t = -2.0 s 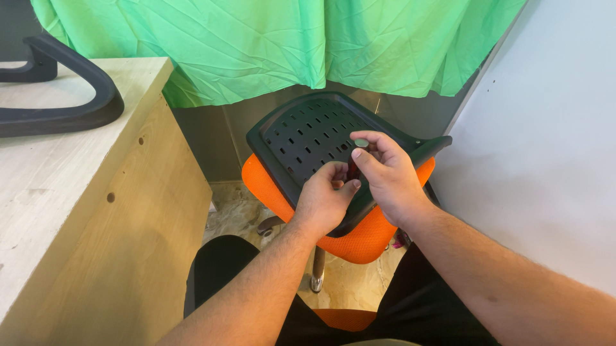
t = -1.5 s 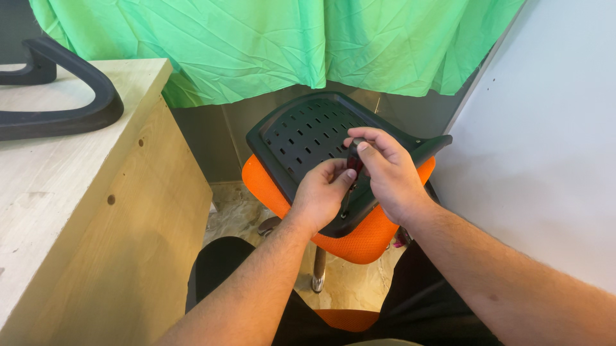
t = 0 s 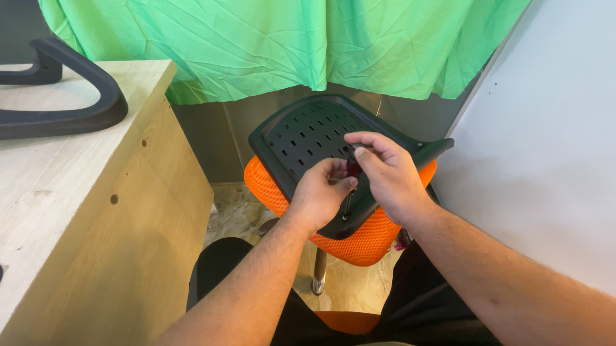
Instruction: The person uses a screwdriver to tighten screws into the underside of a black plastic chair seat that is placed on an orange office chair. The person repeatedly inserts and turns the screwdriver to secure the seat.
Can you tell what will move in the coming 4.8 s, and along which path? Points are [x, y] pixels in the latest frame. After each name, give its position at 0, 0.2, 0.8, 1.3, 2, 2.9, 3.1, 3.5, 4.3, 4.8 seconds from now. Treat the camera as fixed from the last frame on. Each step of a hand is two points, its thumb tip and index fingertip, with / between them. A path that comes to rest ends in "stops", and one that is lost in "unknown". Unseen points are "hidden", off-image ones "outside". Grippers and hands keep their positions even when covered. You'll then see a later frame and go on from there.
left hand: [354, 182]/[352, 173] [357, 182]/[356, 171] [343, 218]/[341, 214] stops
right hand: [358, 150]/[346, 139] [361, 149]/[349, 135] [350, 158]/[342, 146] [362, 148]/[347, 135] [358, 149]/[348, 136] [363, 147]/[350, 132] [358, 147]/[352, 133] [367, 144]/[356, 129] [355, 150]/[352, 135] [366, 145]/[352, 133]

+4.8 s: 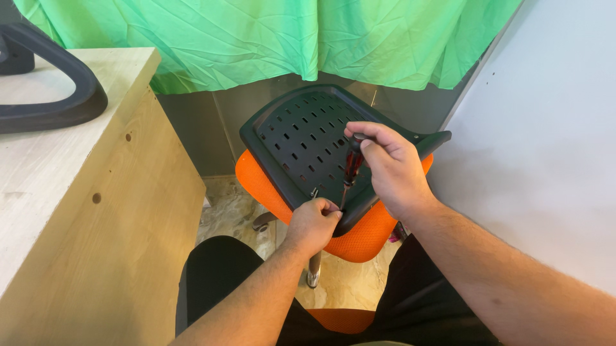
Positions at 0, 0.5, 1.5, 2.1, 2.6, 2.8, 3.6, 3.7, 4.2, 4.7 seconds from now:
left hand: [339, 215]/[337, 212] [354, 182]/[351, 163] [360, 176]/[355, 168] [357, 178]/[352, 167] [357, 175]/[352, 168] [359, 174]/[357, 167] [358, 174]/[354, 167] stops

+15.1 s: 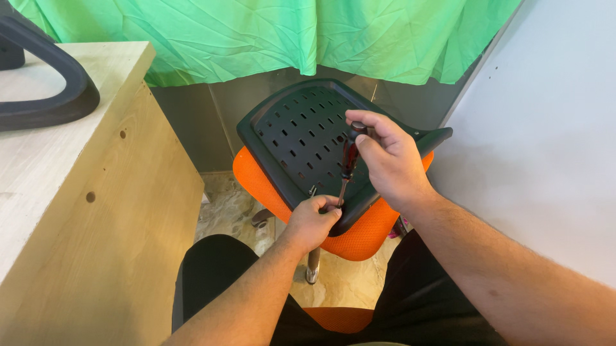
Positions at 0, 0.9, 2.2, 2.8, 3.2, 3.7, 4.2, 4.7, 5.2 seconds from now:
left hand: [339, 212]/[340, 205] [340, 211]/[339, 207] [338, 209]/[340, 205] [339, 210]/[339, 203] [349, 200]/[339, 183] [354, 176]/[349, 165] [354, 176]/[350, 165] [354, 178]/[349, 170] [340, 207]/[341, 197]
right hand: [359, 137]/[349, 115] [361, 134]/[352, 112] [353, 134]/[347, 114] [354, 134]/[344, 117] [348, 148]/[345, 121] [355, 147]/[346, 115] stops

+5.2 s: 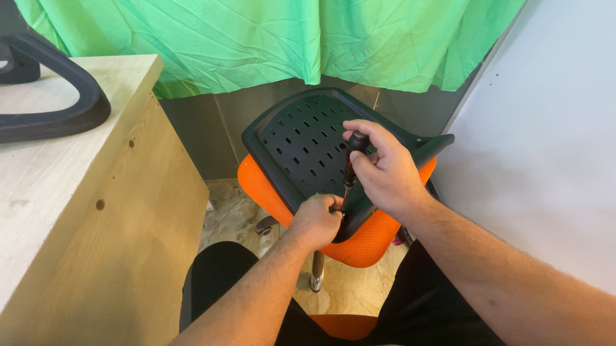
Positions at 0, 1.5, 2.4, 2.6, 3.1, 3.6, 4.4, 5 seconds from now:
left hand: [342, 212]/[343, 202] [342, 217]/[341, 213] [344, 218]/[336, 215] [343, 218]/[344, 210] [344, 218]/[337, 214] [346, 217]/[337, 214] [344, 214]/[335, 212] [327, 211]/[325, 210]
right hand: [354, 157]/[347, 127] [352, 153]/[345, 123] [348, 160]/[344, 120] [344, 161]/[343, 125] [353, 157]/[344, 120] [346, 161]/[343, 122] [342, 163]/[341, 118] [359, 172]/[363, 151]

